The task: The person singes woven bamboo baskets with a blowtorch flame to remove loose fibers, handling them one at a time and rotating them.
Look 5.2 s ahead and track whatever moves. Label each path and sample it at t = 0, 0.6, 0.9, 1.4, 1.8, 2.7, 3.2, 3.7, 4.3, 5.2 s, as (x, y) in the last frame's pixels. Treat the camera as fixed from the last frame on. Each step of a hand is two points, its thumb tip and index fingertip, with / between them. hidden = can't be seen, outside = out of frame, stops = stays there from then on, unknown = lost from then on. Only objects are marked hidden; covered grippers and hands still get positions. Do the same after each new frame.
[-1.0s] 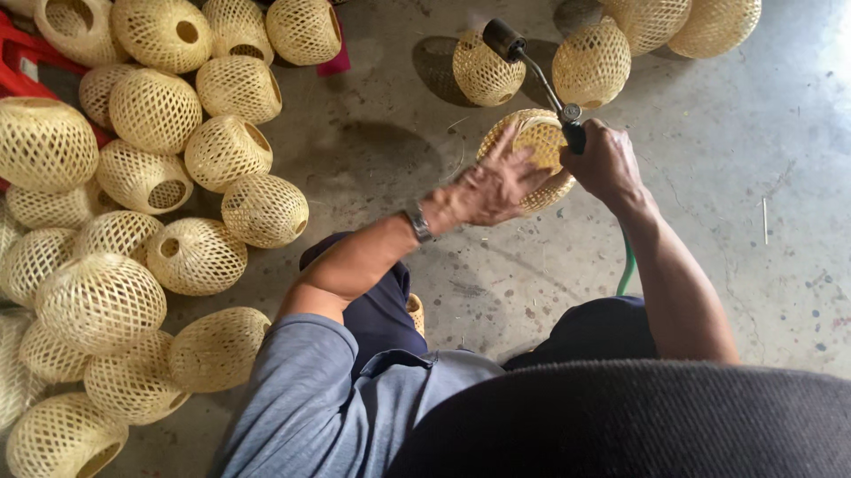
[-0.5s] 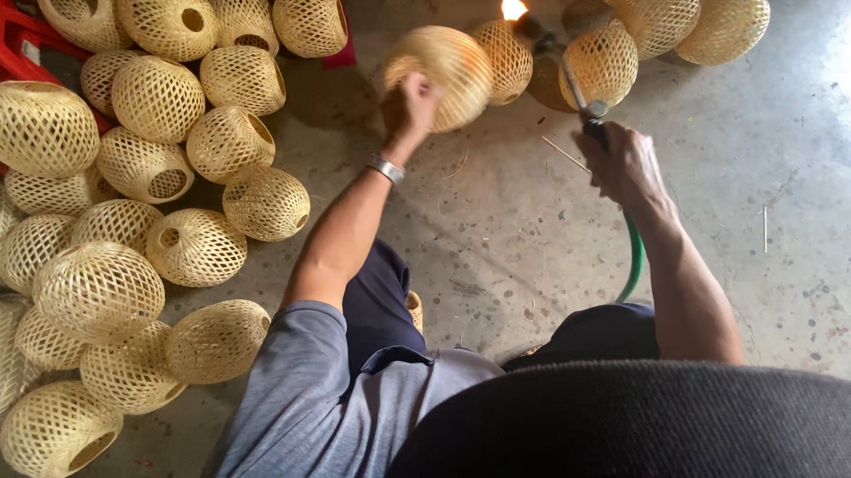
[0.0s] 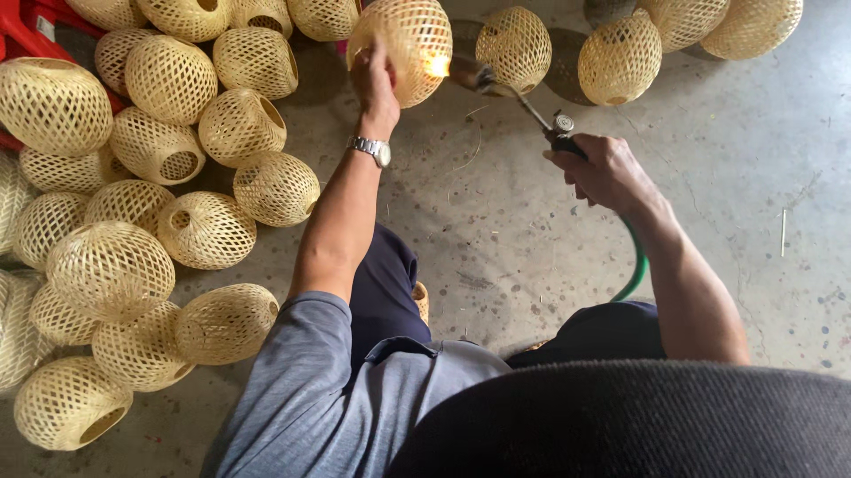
woven bamboo basket: (400, 50) (412, 46) (394, 49) (397, 43) (397, 48) (372, 30) (400, 43) (394, 45) (396, 42) (398, 104)
blowtorch with green hose: (543, 122) (546, 119) (545, 125) (546, 117) (541, 128) (556, 122) (548, 125) (555, 114) (551, 115) (599, 131)
left hand: (377, 39)/(387, 51) (361, 34)/(372, 25) (365, 32)/(366, 26) (378, 30)/(383, 36) (373, 34)/(376, 47) (349, 28)/(350, 54) (358, 26)/(368, 37) (379, 27)/(391, 29) (389, 35)/(384, 41) (346, 43)/(353, 46)
right hand: (550, 154)/(563, 165) (553, 152)/(562, 166) (557, 154)/(568, 170) (555, 151)/(568, 168) (555, 154)/(567, 171) (570, 151)/(576, 164) (560, 152)/(571, 171) (564, 145)/(574, 164) (571, 145)/(579, 164) (626, 155)/(635, 181)

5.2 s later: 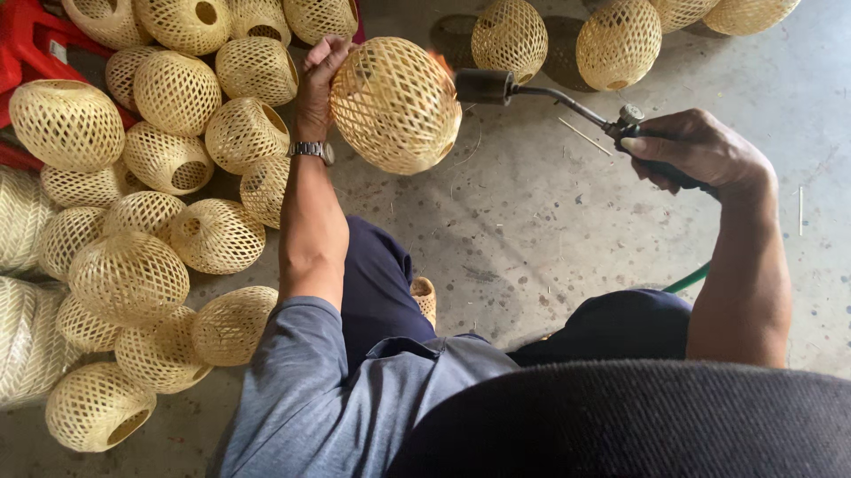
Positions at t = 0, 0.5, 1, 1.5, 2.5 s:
woven bamboo basket: (396, 105) (394, 102) (396, 50) (391, 39) (396, 46)
blowtorch with green hose: (598, 121) (611, 116) (607, 102) (583, 110) (581, 104)
left hand: (342, 48)/(349, 50) (333, 65)/(353, 57) (345, 59)/(367, 46) (347, 64)/(365, 42) (323, 47)/(338, 40)
right hand: (627, 145)/(639, 170) (635, 140)/(643, 164) (628, 131)/(635, 155) (605, 137)/(618, 160) (597, 134)/(608, 154)

